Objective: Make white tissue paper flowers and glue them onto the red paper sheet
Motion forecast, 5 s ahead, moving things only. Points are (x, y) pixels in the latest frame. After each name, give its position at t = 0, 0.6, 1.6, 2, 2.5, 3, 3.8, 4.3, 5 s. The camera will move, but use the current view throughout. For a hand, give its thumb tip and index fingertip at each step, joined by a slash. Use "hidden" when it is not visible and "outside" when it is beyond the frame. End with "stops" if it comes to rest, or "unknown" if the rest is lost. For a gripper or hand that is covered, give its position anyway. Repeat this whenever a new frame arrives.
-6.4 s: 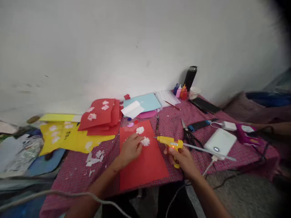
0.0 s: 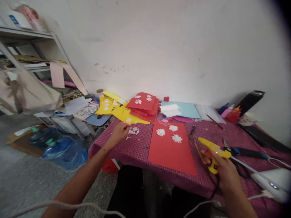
yellow hot glue gun: (215, 151) (214, 149) (212, 131) (205, 130) stops
left hand: (130, 128)/(131, 129) (148, 125)/(153, 126) (149, 117)/(152, 119) (150, 118)/(153, 118) (150, 118)/(153, 118) (150, 117)/(153, 118) (154, 118)/(157, 118) (160, 119)/(158, 118) (165, 124)/(165, 122)
right hand: (211, 152)/(207, 152) (211, 151)/(206, 152) (207, 130)/(207, 133) (202, 130)/(201, 131) unknown

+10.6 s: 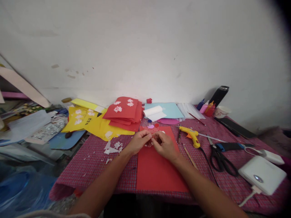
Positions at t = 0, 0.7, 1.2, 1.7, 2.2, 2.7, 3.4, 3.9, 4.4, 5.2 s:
white tissue paper roll: (155, 113) (155, 113) (155, 113) (155, 113) (155, 113) (155, 113) (159, 109) (148, 118) (131, 133) (129, 137)
left hand: (152, 135)/(151, 139) (152, 135)/(151, 140) (153, 138)/(152, 142) (154, 139)/(153, 143) (154, 138)/(152, 142) (152, 119)/(152, 118) (155, 111)/(155, 105) unknown
right hand: (153, 139)/(153, 140) (153, 139)/(153, 141) (155, 140)/(156, 142) (155, 141)/(157, 143) (155, 141)/(156, 143) (156, 144)/(157, 144) (153, 142)/(154, 142) (164, 128)/(163, 121) (160, 130)/(157, 134) (163, 127)/(161, 131)

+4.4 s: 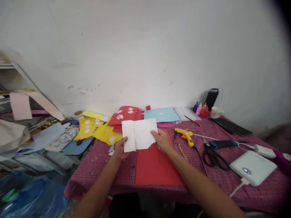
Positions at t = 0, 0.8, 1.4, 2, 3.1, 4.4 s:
white tissue paper roll: (130, 136) (128, 139) (129, 140) (126, 143) (120, 140) (146, 150)
left hand: (128, 139)/(132, 133) (126, 136)/(131, 132) (129, 138)/(131, 132) (124, 137)/(131, 134) (115, 135)/(122, 131) (138, 140)/(147, 135)
right hand: (152, 131)/(152, 135) (156, 129)/(155, 133) (155, 130)/(154, 130) (156, 130)/(157, 135) (159, 129)/(157, 132) (151, 136)/(148, 140)

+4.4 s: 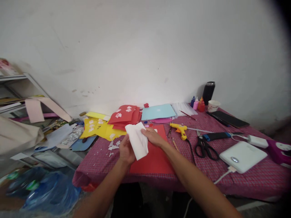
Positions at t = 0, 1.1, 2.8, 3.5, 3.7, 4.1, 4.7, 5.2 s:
white tissue paper roll: (136, 142) (111, 159) (97, 155) stops
white tissue sheet: (143, 133) (157, 121) (149, 160) (142, 182) (142, 180) (143, 186) (135, 213) (132, 216)
left hand: (129, 133)/(138, 130) (107, 146)/(107, 143) (129, 214)/(135, 196) (131, 170)/(133, 173) (131, 169)/(133, 172) (130, 170)/(132, 175) (141, 187)/(146, 188) (143, 195)/(143, 199)
right hand: (141, 130)/(140, 134) (160, 117)/(159, 118) (153, 148)/(151, 147) (151, 181)/(152, 173) (155, 180)/(155, 174) (159, 186)/(154, 181) (143, 188)/(144, 181) (140, 189)/(141, 187)

